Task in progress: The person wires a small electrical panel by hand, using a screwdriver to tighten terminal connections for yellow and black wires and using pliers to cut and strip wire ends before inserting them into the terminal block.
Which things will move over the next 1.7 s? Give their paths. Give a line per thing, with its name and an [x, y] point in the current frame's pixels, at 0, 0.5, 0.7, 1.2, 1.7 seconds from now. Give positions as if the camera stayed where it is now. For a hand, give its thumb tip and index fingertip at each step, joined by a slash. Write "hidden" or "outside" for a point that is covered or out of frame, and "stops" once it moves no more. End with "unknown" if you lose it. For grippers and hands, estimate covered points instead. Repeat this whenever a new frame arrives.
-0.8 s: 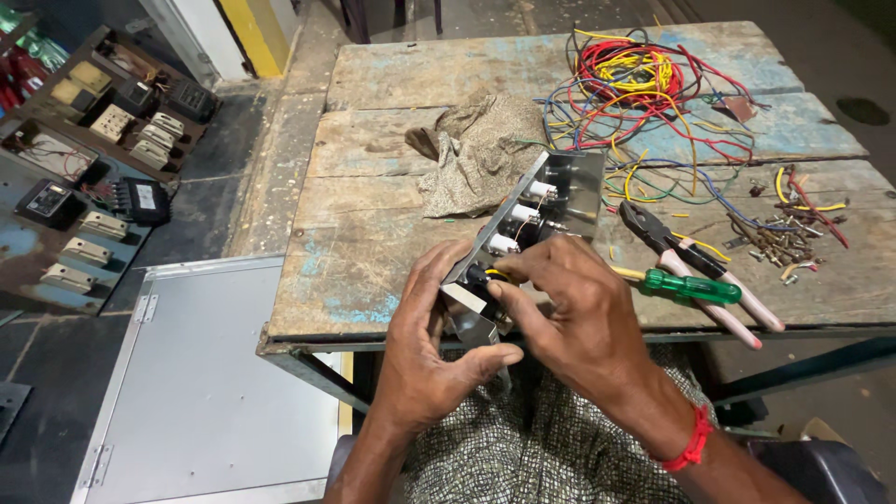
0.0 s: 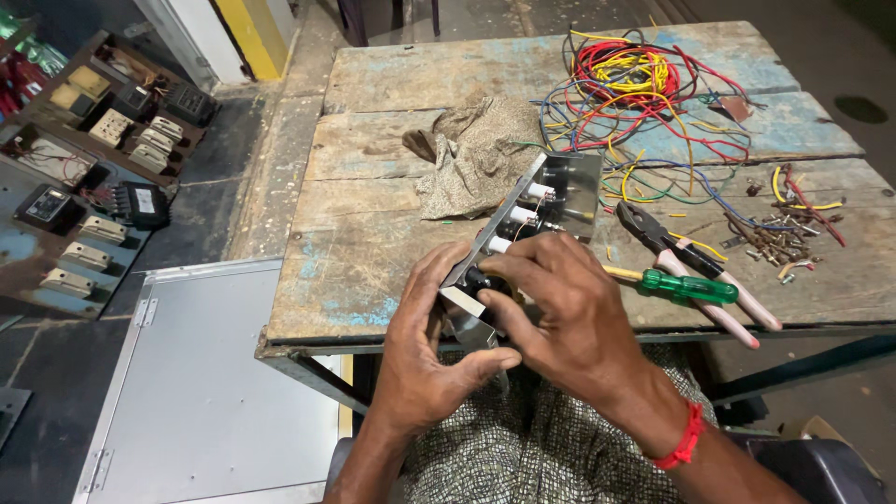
green-handled screwdriver: [661, 281] [661, 281] [661, 281] [655, 307] [643, 303]
right hand: [490, 300]/[489, 266] [471, 292]/[481, 256] [476, 295]/[484, 255] [474, 295]/[481, 257] [590, 299]/[597, 277]

